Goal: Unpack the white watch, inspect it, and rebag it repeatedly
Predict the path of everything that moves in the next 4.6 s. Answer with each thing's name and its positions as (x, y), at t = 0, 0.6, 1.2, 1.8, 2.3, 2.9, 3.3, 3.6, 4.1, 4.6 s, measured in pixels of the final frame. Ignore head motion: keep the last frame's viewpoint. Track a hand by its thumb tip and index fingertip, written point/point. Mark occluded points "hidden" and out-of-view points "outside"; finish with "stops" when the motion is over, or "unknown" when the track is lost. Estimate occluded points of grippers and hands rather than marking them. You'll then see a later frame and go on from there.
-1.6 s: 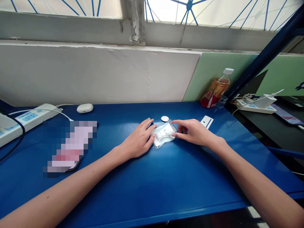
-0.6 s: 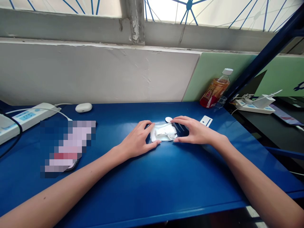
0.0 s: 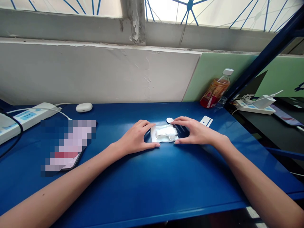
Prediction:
left hand: (160, 147)/(157, 126) (158, 147)/(157, 127) (158, 147)/(158, 127) (158, 149)/(158, 127) (153, 134)/(156, 127) (157, 146)/(159, 128) (159, 145)/(157, 126) (159, 145)/(156, 126) (159, 146)/(155, 126) (156, 145)/(161, 127)
right hand: (176, 144)/(169, 123) (175, 145)/(169, 125) (176, 144)/(170, 122) (175, 144)/(170, 124) (176, 127)/(172, 126) (173, 126)/(169, 124) (172, 145)/(168, 127) (173, 146)/(168, 127) (174, 145)/(168, 127) (171, 143)/(167, 127)

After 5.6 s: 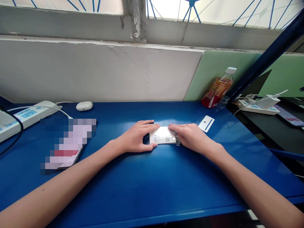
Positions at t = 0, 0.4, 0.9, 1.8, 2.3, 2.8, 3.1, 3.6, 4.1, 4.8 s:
white wristwatch: hidden hidden hidden hidden hidden (175, 131) (177, 131) (178, 131) (182, 131) (180, 126)
right hand: (179, 132)/(169, 130) (182, 125)/(173, 121) (178, 134)/(174, 131) (176, 137)/(173, 133) (176, 138)/(173, 132) (177, 135)/(176, 131) (182, 134)/(181, 131) (176, 138)/(173, 129) (179, 138)/(180, 130) (178, 129)/(175, 126)

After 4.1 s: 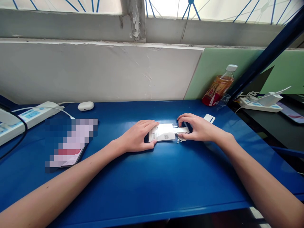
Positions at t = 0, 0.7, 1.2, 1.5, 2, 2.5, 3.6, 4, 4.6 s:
white wristwatch: (182, 130) (180, 124) (181, 115) (187, 108) (176, 117) (187, 121) (164, 116) (165, 116) (166, 113)
clear plastic bag with white label and round tag: (164, 132) (163, 131) (162, 127) (162, 130) (154, 125) stops
left hand: (155, 142)/(160, 125) (156, 142)/(158, 125) (154, 138)/(156, 124) (155, 140)/(157, 124) (156, 138)/(162, 131) (175, 133)/(176, 142) (170, 126)/(179, 134) (169, 128)/(180, 136) (170, 127)/(182, 136)
right hand: (180, 136)/(180, 129) (178, 127)/(175, 124) (188, 113)/(184, 112) (197, 103)/(192, 104) (182, 116)/(177, 114) (180, 124)/(179, 111) (165, 105)/(152, 106) (168, 101)/(151, 108) (169, 99)/(151, 107)

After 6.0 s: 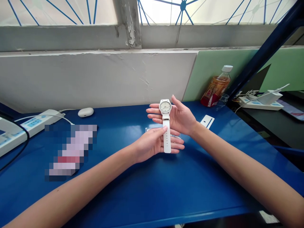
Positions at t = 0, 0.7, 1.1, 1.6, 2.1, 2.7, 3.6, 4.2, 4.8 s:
left hand: (168, 126)/(179, 135) (170, 127)/(180, 135) (173, 126)/(180, 137) (170, 124)/(178, 133) (172, 125)/(180, 135) (173, 132)/(181, 136) (172, 129)/(181, 136) (174, 132)/(182, 137) (173, 131)/(182, 137)
right hand: (170, 97)/(151, 106) (174, 94)/(151, 108) (174, 93)/(151, 109) (168, 102)/(153, 104) (160, 106)/(153, 107) (162, 111)/(155, 106) (169, 96)/(151, 108) (161, 116)/(152, 106) (163, 105)/(150, 111)

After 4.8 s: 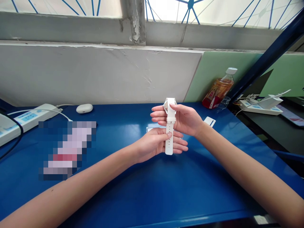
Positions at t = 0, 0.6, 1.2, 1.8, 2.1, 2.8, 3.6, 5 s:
white wristwatch: (171, 115) (171, 114) (171, 115) (171, 113) (178, 105) (168, 119) (170, 122) (159, 111)
left hand: (177, 132)/(185, 138) (176, 132)/(183, 136) (178, 135)/(183, 137) (175, 131)/(180, 136) (158, 115)/(174, 127) (176, 125)/(179, 129) (178, 126)/(179, 136) (166, 116)/(165, 121)
right hand: (167, 105)/(154, 110) (173, 95)/(155, 109) (171, 98)/(155, 110) (174, 96)/(159, 104) (187, 83)/(183, 93) (165, 104)/(155, 111) (181, 89)/(155, 108) (182, 119)/(174, 116)

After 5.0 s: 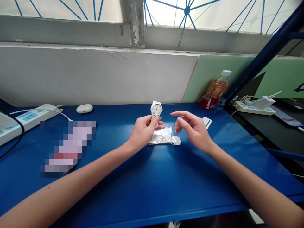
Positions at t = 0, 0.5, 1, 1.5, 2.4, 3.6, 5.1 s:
white wristwatch: (156, 111) (166, 123) (169, 129) (177, 127) (173, 132) (170, 132) hidden
left hand: (163, 115)/(163, 120) (162, 128)/(167, 120) (164, 132)/(168, 125) (167, 145)/(164, 125) (167, 143)/(165, 127) stops
right hand: (178, 118)/(171, 115) (178, 124)/(176, 119) (171, 130)/(168, 126) (181, 121)/(178, 122) (177, 129)/(177, 131) (173, 136)/(170, 131) (180, 127)/(175, 128)

